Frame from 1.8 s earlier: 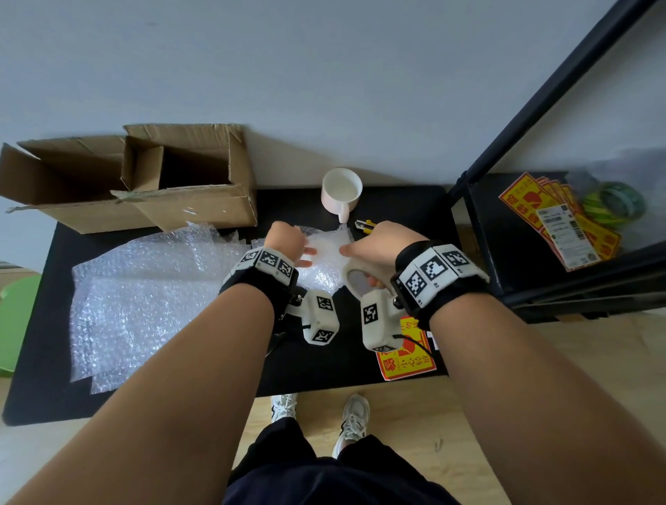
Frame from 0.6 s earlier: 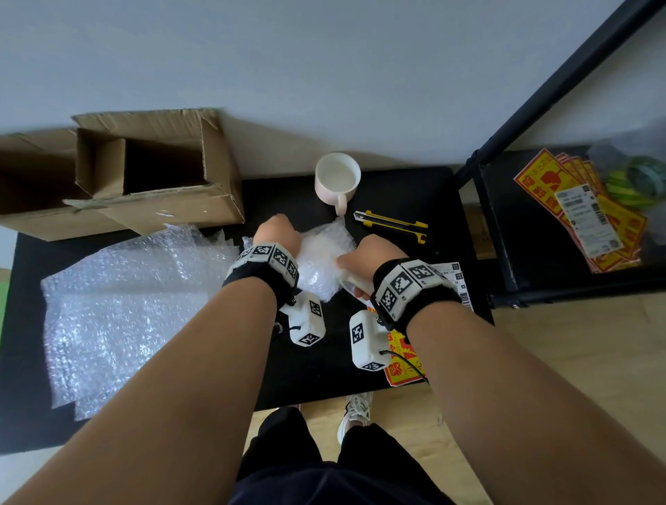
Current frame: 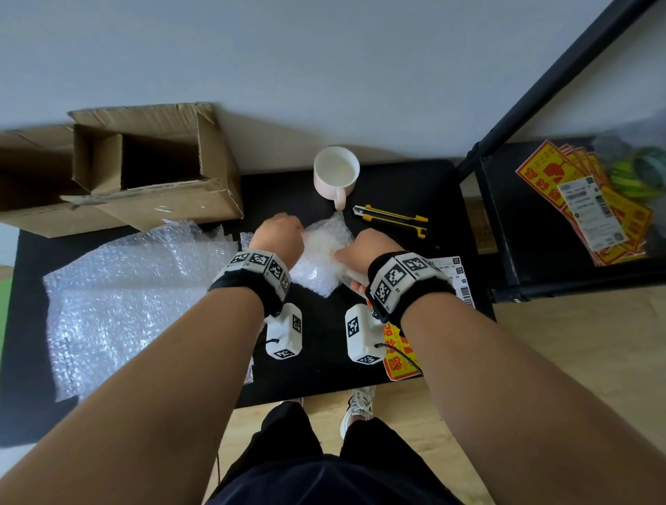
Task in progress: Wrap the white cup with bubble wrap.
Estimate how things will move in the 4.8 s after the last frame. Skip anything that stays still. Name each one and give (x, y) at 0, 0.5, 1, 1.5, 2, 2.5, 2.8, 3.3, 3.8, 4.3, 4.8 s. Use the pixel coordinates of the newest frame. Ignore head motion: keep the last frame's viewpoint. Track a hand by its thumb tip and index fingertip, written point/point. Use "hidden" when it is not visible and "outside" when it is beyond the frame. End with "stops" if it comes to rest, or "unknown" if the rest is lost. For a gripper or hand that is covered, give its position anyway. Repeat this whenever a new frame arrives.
bubble-wrapped white cup: (321, 256) (322, 261) (323, 260) (308, 251) (281, 247) (282, 241) (294, 236) (302, 236) (300, 252) (299, 267) (301, 262)
roll of clear tape: (354, 277) (356, 281) (358, 283) (369, 275) (369, 268) (354, 253) (353, 275) (360, 241) (326, 256) (323, 272) (356, 273)
left hand: (288, 230)/(295, 230) (330, 240)/(290, 252) (331, 242)/(298, 228) (326, 226)/(302, 236) (294, 211)/(273, 229) (280, 206)/(280, 226) (300, 204)/(313, 219) (297, 211)/(292, 206) (308, 239)/(307, 239) (285, 263)/(287, 262) (280, 261)/(282, 255)
right hand: (338, 258)/(343, 272) (347, 262)/(353, 280) (344, 263)/(357, 284) (330, 254)/(362, 277) (344, 245)/(372, 259) (347, 221)/(350, 234) (331, 236)/(367, 253) (327, 208)/(361, 227) (312, 267)/(329, 249) (297, 268)/(335, 262) (322, 258)/(363, 260)

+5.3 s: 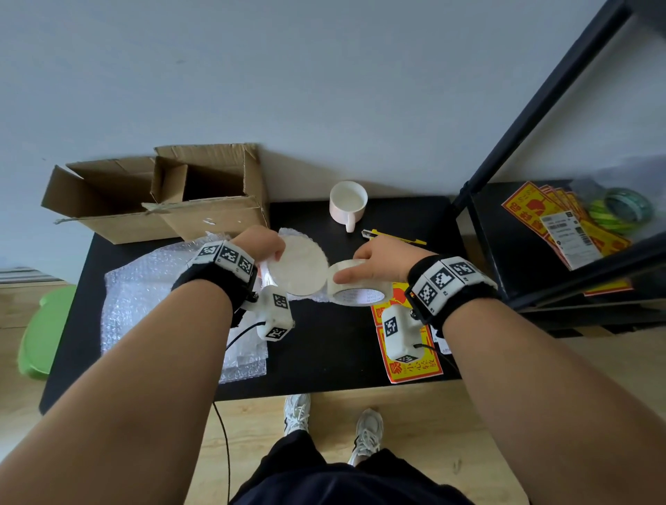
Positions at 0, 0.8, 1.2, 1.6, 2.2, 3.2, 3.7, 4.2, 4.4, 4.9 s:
bubble-wrapped white cup: (297, 266) (314, 267) (313, 277) (310, 282) (296, 238) (309, 247) (317, 255) (315, 273) (310, 273) (304, 273)
roll of clear tape: (356, 283) (363, 265) (353, 265) (344, 260) (345, 242) (354, 252) (350, 245) (351, 268) (352, 267) (346, 274)
left hand: (276, 256)/(276, 255) (318, 269)/(316, 255) (313, 294)/(307, 272) (313, 295)/(298, 273) (290, 243)/(284, 242) (298, 219)/(297, 257) (299, 244)/(300, 251) (326, 271)/(318, 267) (315, 270)/(312, 266) (298, 241)/(288, 267)
right hand: (333, 273)/(361, 280) (342, 259)/(370, 263) (339, 257)/(359, 263) (331, 256)/(346, 254) (329, 246)/(344, 244) (328, 247)/(359, 256) (330, 247)/(362, 251) (334, 268)/(352, 267) (339, 260)/(359, 267) (332, 262)/(349, 275)

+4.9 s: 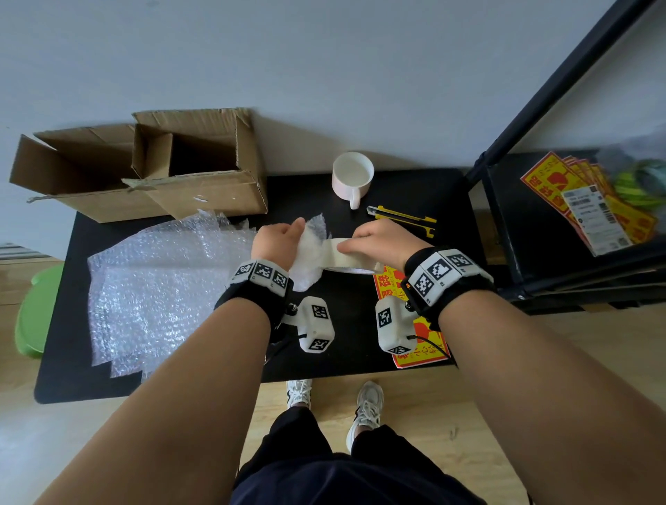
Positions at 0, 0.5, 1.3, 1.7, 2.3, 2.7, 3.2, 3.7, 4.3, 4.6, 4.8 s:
bubble-wrapped white cup: (306, 255) (312, 251) (308, 267) (313, 269) (313, 268) (313, 269) (318, 269) (322, 274) (325, 278) stops
roll of clear tape: (352, 256) (357, 252) (346, 250) (358, 243) stops
yellow and black utility knife: (403, 219) (403, 219) (403, 219) (400, 215) (394, 213) (412, 205) (378, 238) (375, 260) (378, 278) (373, 281) (373, 280)
left hand: (298, 220)/(289, 249) (283, 235)/(277, 219) (316, 247)/(301, 252) (320, 244)/(296, 235) (317, 245)/(295, 234) (318, 245)/(290, 235) (319, 259)/(298, 238) (324, 261)/(296, 243) (326, 264)/(295, 248) stops
right hand: (336, 244)/(354, 257) (338, 244)/(371, 250) (332, 237)/(351, 240) (382, 205)/(375, 210) (407, 228)/(407, 218) (401, 215)/(413, 209) (370, 233)/(362, 221) (363, 243)/(374, 247) (372, 262)/(364, 254) (372, 270)/(371, 268) (376, 265)/(382, 263)

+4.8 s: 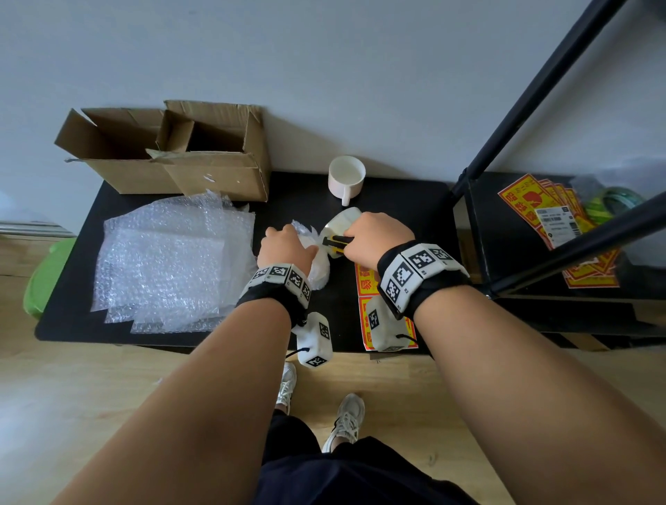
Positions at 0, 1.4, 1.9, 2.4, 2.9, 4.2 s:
bubble-wrapped white cup: (311, 259) (306, 259) (304, 257) (294, 257) (297, 252) hidden
roll of clear tape: (342, 229) (331, 240) (333, 245) (341, 222) (337, 219) (347, 220)
yellow and black utility knife: (339, 243) hidden hidden hidden (377, 268) (377, 268)
left hand: (314, 244)/(289, 231) (310, 240)/(288, 230) (312, 244)/(291, 231) (297, 239)/(274, 234) (288, 227)/(282, 223) (323, 194)/(322, 202)
right hand: (352, 245)/(358, 245) (324, 219)/(323, 204) (324, 234)/(338, 233) (332, 211)/(348, 213) (350, 198)/(346, 210) (349, 203)/(341, 210)

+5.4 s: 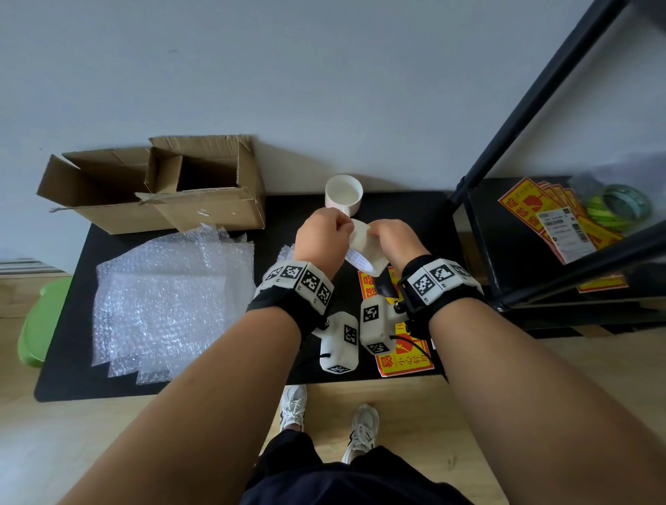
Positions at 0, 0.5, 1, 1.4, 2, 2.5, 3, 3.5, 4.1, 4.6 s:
bubble-wrapped white cup: (286, 255) (286, 255) (286, 255) (286, 255) (286, 255) (291, 267) (296, 279) (309, 283) (313, 263) (308, 233)
roll of clear tape: (364, 248) (362, 245) (365, 246) (371, 245) (407, 220) (414, 219) stops
left hand: (346, 218)/(347, 221) (345, 223)/(344, 231) (337, 226)/(351, 222) (352, 220)/(350, 221) (342, 214)/(343, 215) (322, 213)/(331, 209) (283, 265)/(269, 263) (300, 276)/(283, 272) (306, 260)/(289, 254) (279, 233)/(279, 233)
right hand: (371, 230)/(364, 238) (364, 233)/(356, 228) (372, 233)/(362, 228) (371, 231)/(361, 227) (407, 221)/(403, 234) (400, 224)/(400, 220) (319, 256)/(329, 256) (312, 266)/(331, 268) (316, 255)/(331, 254) (327, 232)/(313, 199)

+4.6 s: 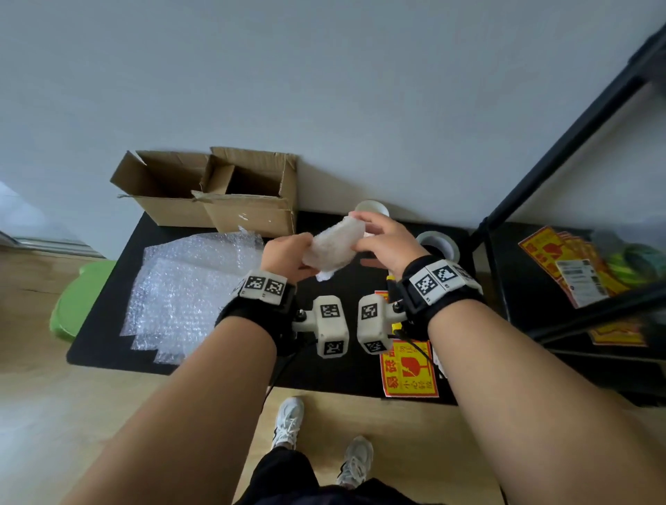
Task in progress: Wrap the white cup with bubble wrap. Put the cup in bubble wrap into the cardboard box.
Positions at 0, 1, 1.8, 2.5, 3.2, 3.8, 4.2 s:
bubble-wrapped white cup: (335, 246) (315, 186) (327, 189) (407, 251) (397, 251) (296, 248) (298, 274)
open cardboard box: (251, 192) (254, 191) (272, 179) (332, 257) (313, 269) (301, 270) (310, 273)
left hand: (310, 242)/(308, 243) (219, 171)/(225, 166) (218, 154)/(218, 157) (273, 237)/(273, 257) (252, 258)/(255, 260) (248, 257)/(249, 240) (244, 266)/(245, 244)
right hand: (354, 246)/(345, 215) (297, 170)/(314, 175) (317, 177)/(327, 175) (393, 245)/(401, 236) (405, 243)/(397, 229) (322, 246)/(307, 222) (323, 267)/(308, 248)

